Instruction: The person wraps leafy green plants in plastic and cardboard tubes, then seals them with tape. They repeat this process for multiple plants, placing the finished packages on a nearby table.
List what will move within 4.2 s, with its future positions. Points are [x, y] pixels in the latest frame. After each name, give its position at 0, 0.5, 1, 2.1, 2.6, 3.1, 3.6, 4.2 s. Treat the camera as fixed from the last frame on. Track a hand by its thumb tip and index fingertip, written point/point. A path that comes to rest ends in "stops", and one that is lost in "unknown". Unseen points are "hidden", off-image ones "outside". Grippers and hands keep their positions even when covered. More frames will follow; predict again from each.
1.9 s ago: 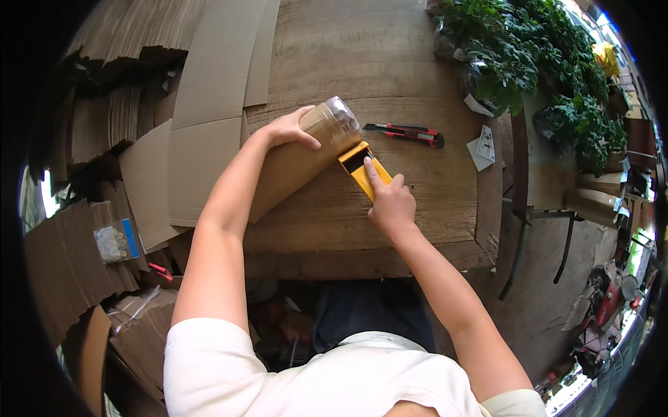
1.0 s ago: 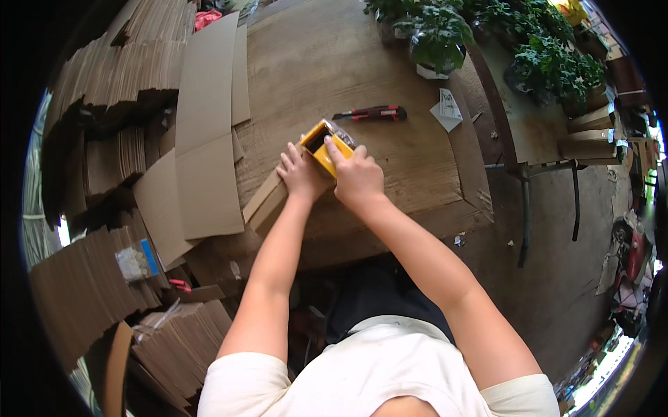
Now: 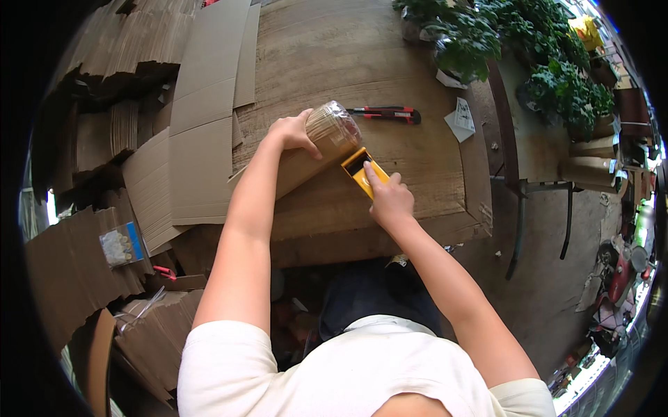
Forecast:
cardboard tube package: [303, 156] [326, 206] [301, 181] [308, 158] [323, 171] [312, 169] [304, 160] [307, 150]
yellow tape dispenser: [366, 173] [399, 225] [369, 168] [388, 202] [385, 195] [381, 168] [378, 172] [394, 197]
left hand: [316, 158]/[309, 111] [347, 205]/[347, 158] [338, 142]/[336, 129] [312, 114]/[312, 120] [341, 121]/[337, 136] [340, 184]/[330, 132] [339, 156]/[319, 112] [332, 154]/[318, 108]
right hand: [379, 202]/[367, 164] [410, 254]/[401, 215] [383, 204]/[375, 158] [401, 230]/[391, 194] [394, 223]/[387, 184] [391, 204]/[386, 162] [393, 205]/[380, 162] [407, 228]/[396, 189]

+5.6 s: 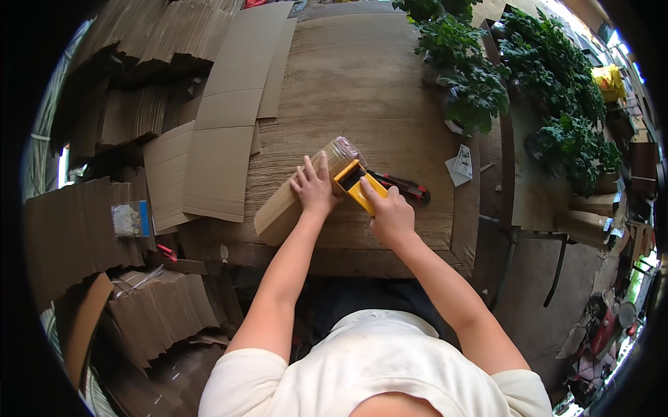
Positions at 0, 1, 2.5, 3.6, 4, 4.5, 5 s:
cardboard tube package: [303, 193] [296, 168] [324, 206] [330, 187] [341, 189] [339, 184] [335, 211]
yellow tape dispenser: [361, 187] [355, 178] [409, 217] [406, 204] [367, 263] [355, 240] [369, 251]
left hand: [338, 198]/[321, 155] [311, 167]/[313, 133] [357, 184]/[356, 191] [374, 207]/[382, 160] [375, 190]/[374, 150] [371, 186]/[371, 148] [367, 189]/[355, 154]
right hand: [379, 218]/[364, 183] [369, 201]/[354, 172] [427, 235]/[414, 199] [416, 215]/[418, 183] [374, 280]/[386, 250] [360, 241]/[362, 212] [374, 246]/[365, 229]

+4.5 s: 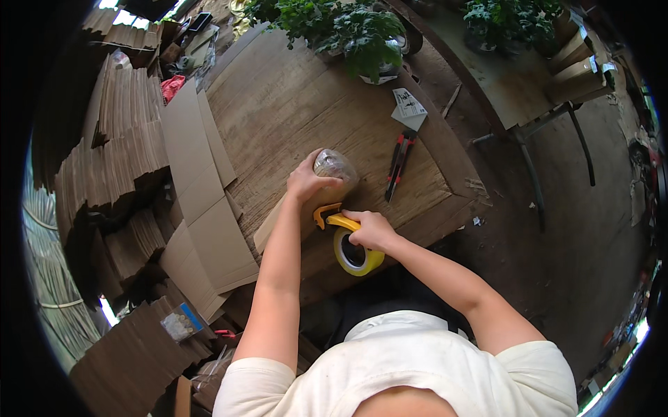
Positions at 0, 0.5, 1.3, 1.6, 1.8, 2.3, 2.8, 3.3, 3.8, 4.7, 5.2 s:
cardboard tube package: [309, 200] [320, 225] [310, 225] [299, 223] [302, 218] [289, 209] [283, 205] [287, 209] [272, 190] [278, 185] [280, 182]
yellow tape dispenser: [352, 240] [363, 246] [346, 258] [387, 203] [410, 206] [415, 189] [375, 163] [378, 166] [378, 161] [390, 158] [346, 130]
left hand: [337, 184]/[320, 150] [336, 188]/[310, 164] [298, 168]/[287, 156] [316, 176]/[287, 150] [316, 184]/[269, 163] [321, 189]/[295, 170] [283, 169]/[290, 170] [333, 215]/[293, 181] [288, 182]/[285, 145] [323, 177]/[303, 136] [292, 128]/[305, 140]
right hand: [355, 238]/[345, 211] [368, 236]/[356, 224] [375, 271]/[349, 243] [411, 228]/[389, 192] [428, 223]/[412, 181] [428, 198]/[410, 160] [386, 164]/[360, 132] [386, 165]/[359, 134] [377, 158]/[362, 128] [392, 160]/[374, 126] [358, 127]/[321, 107]

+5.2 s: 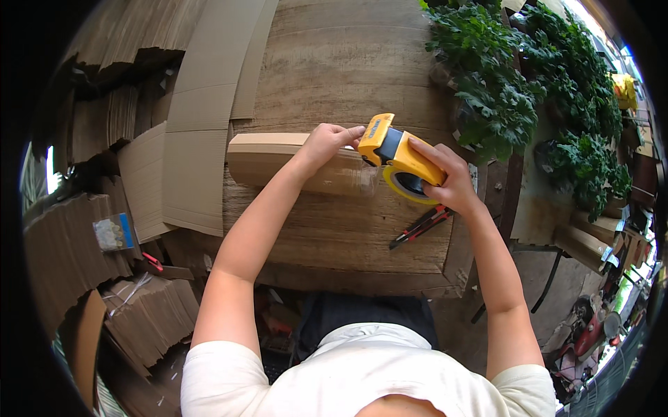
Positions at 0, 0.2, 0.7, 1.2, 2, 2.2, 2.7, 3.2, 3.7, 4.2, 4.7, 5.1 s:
cardboard tube package: [301, 164] [301, 164] [301, 164] [300, 170] [308, 175] [311, 177] [311, 179] [297, 178] [302, 176] [219, 236] [245, 260] [258, 249]
yellow tape dispenser: [402, 161] [393, 156] [414, 158] [407, 171] [378, 232] [345, 259] [304, 231] [353, 227] [363, 235] [360, 226] [382, 233] [388, 244]
left hand: [360, 126]/[359, 143] [354, 126]/[354, 134] [339, 118]/[338, 126] [336, 144]/[326, 136] [354, 186]/[357, 134] [354, 184]/[356, 133] [355, 182]/[355, 132] [325, 184]/[312, 145] [239, 178]/[228, 169] [216, 250]/[202, 250] [232, 294]/[238, 292] [255, 265]/[240, 247]
right hand: [426, 184]/[413, 140] [420, 177]/[401, 135] [435, 170]/[417, 129] [429, 174]/[404, 140] [397, 252]/[401, 216] [362, 280]/[373, 244] [311, 244]/[305, 226] [350, 225]/[380, 204] [364, 152]/[376, 149] [356, 232]/[377, 227] [369, 256]/[370, 235] [385, 269]/[378, 253]

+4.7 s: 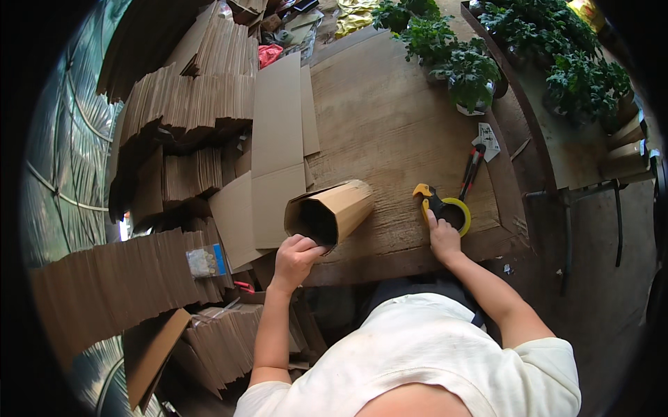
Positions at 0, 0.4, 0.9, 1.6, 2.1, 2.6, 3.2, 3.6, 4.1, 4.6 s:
cardboard tube package: [330, 213] [337, 187] [353, 215] [345, 194] [345, 194] [345, 194] [345, 194] [340, 208] [347, 200] [358, 223]
yellow tape dispenser: [443, 212] [448, 215] [442, 215] [400, 187] [397, 205] [391, 222] [390, 228] [397, 221] [404, 239] [409, 228]
left hand: [320, 252]/[325, 248] [337, 211]/[326, 201] [351, 223]/[338, 231] [370, 140]/[371, 150] [340, 151]/[332, 158] [329, 196]/[317, 194] [314, 204]/[307, 188] [330, 220]/[353, 194] [332, 184]/[350, 177] [344, 199]/[358, 190]
right hand: [436, 231]/[431, 211] [450, 233]/[438, 218] [456, 229]/[458, 194] [411, 215]/[420, 163] [416, 223]/[411, 185] [412, 231]/[401, 198] [408, 238]/[396, 203] [417, 227]/[405, 196] [420, 253]/[414, 218] [427, 240]/[418, 205]

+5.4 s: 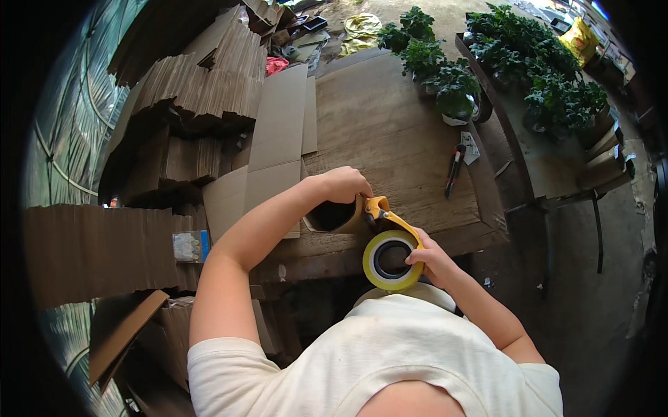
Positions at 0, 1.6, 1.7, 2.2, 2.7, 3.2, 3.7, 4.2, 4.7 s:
cardboard tube package: [336, 211] [331, 221] [330, 221] [331, 223] [339, 224] [326, 236] [350, 215] [343, 227] [327, 219]
yellow tape dispenser: [391, 246] [387, 245] [390, 256] [375, 260] [364, 282] [393, 206] stops
white printed paper label: [470, 146] [470, 146] [470, 146] [470, 146] [470, 146] [470, 146] [470, 146] [478, 128] [410, 212]
left hand: [346, 193]/[368, 194] [330, 194]/[342, 191] [329, 193]/[342, 191] [331, 193]/[344, 195] [331, 187]/[342, 189] [311, 208]/[322, 202] [326, 199]/[337, 189] [308, 251]/[288, 226] [410, 225]/[399, 196]
right hand: [408, 257]/[403, 227] [402, 261]/[396, 227] [403, 269]/[397, 233] [388, 262]/[369, 241] [374, 283]/[355, 268] [336, 232]/[356, 204] [445, 166]/[444, 161] [470, 149]/[469, 143] [400, 196]/[403, 191]

